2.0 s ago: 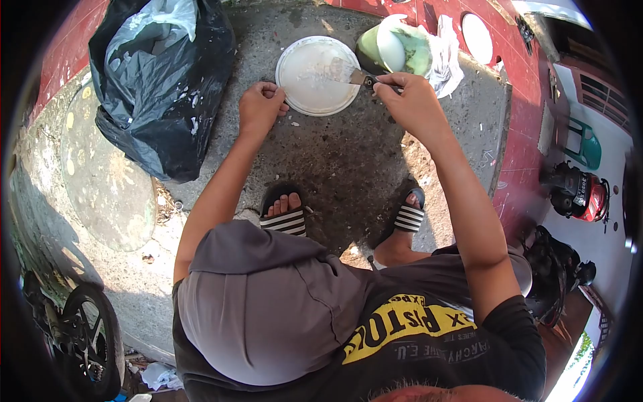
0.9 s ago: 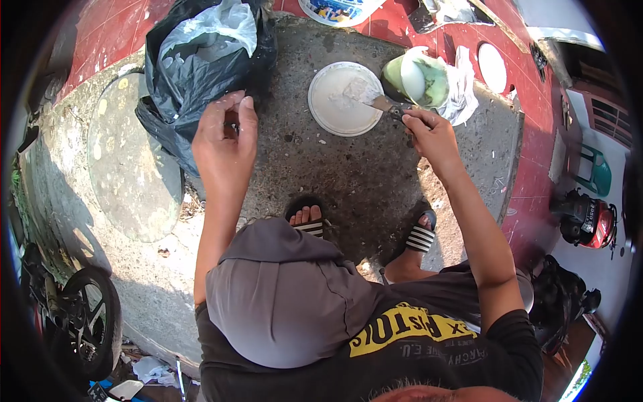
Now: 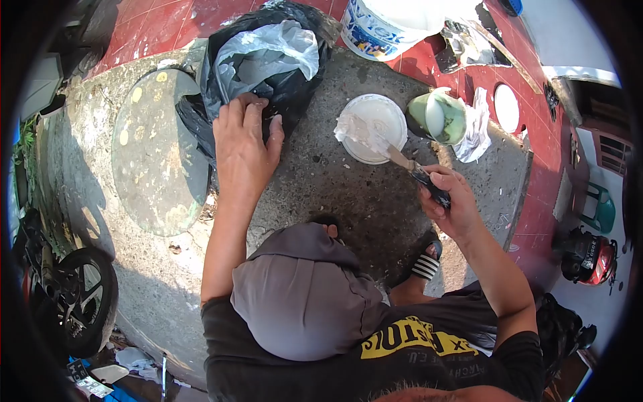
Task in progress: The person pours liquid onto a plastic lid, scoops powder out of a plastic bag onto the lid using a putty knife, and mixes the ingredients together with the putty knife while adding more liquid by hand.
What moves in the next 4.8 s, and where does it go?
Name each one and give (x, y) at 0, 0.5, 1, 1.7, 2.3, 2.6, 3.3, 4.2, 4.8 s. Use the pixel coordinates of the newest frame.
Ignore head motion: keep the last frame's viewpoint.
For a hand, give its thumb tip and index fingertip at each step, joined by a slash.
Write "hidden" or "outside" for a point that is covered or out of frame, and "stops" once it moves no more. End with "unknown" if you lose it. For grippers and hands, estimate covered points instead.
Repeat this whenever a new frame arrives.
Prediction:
putty knife with black handle: (407, 164) (301, 95) (277, 74) hidden hidden hidden (310, 86) (313, 95) (301, 90)
black plastic bag: (263, 92) (263, 100) (264, 101) (246, 97) (240, 97) (241, 99) (254, 105) (255, 111) (272, 105)
translucent plastic bag of powder: (266, 58) (266, 58) (266, 53) (248, 80) (227, 77) (234, 76) (269, 87) (273, 66) (282, 52)
left hand: (278, 121)/(266, 97) (263, 120)/(250, 101) (251, 109)/(247, 95) (245, 115)/(225, 91) (246, 118)/(242, 120) (245, 116)/(251, 87) (240, 78)/(235, 69) (257, 56)/(289, 29) (274, 34)/(278, 20)
right hand: (435, 175)/(419, 169) (335, 104)/(327, 113) (292, 80)/(299, 94) (271, 85)/(276, 76) (264, 76)/(270, 65) (272, 80)/(275, 70) (293, 86)/(295, 85) (321, 94)/(317, 94) (322, 96)/(318, 92)

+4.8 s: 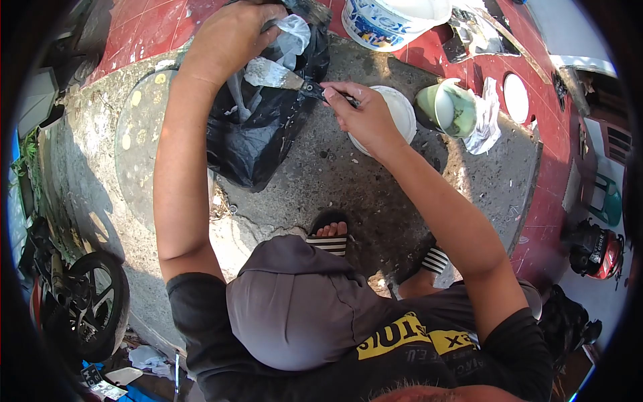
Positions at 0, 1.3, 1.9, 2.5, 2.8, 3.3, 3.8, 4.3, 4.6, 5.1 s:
putty knife with black handle: (303, 86) (424, 142) (417, 144) (412, 141) (411, 139) (408, 137) (409, 129) (418, 148) (416, 143) (405, 133)
translucent plastic bag of powder: (281, 48) (261, 55) stops
left hand: (272, 29)/(275, 15) (318, 112)/(315, 105) (348, 156)/(343, 161) (350, 153)/(349, 160) (352, 151)/(351, 156) (355, 149)/(353, 152) stops
right hand: (327, 93)/(322, 88) (445, 153)/(437, 147) (435, 155)/(432, 151) (427, 153)/(427, 144) (425, 152)/(425, 143) (423, 144)/(422, 137) (424, 133)/(423, 127) (437, 158)/(435, 153) (431, 158)/(432, 146) (420, 148)/(418, 137)

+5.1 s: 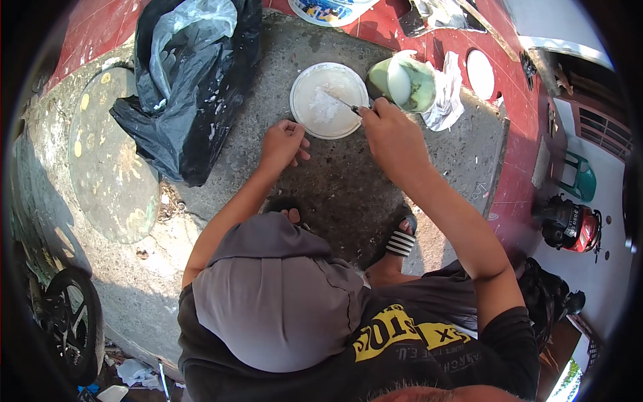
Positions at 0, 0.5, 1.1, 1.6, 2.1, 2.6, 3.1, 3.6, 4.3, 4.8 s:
putty knife with black handle: (352, 108) (365, 104) (369, 137) (362, 136) stops
right hand: (370, 124)/(367, 112) (386, 117)/(387, 110) (388, 151)/(383, 148) (373, 151)/(370, 147) (367, 152)/(370, 148) (411, 96)/(410, 94) (398, 72)/(393, 71) (407, 78)/(404, 82) (353, 92)/(343, 96) (406, 77)/(391, 77)

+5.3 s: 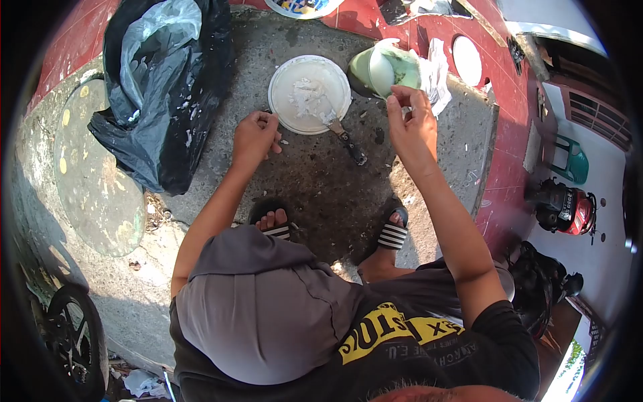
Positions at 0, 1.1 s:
putty knife with black handle: (340, 132) (345, 119)
right hand: (392, 100)/(396, 92) (358, 137)/(365, 127)

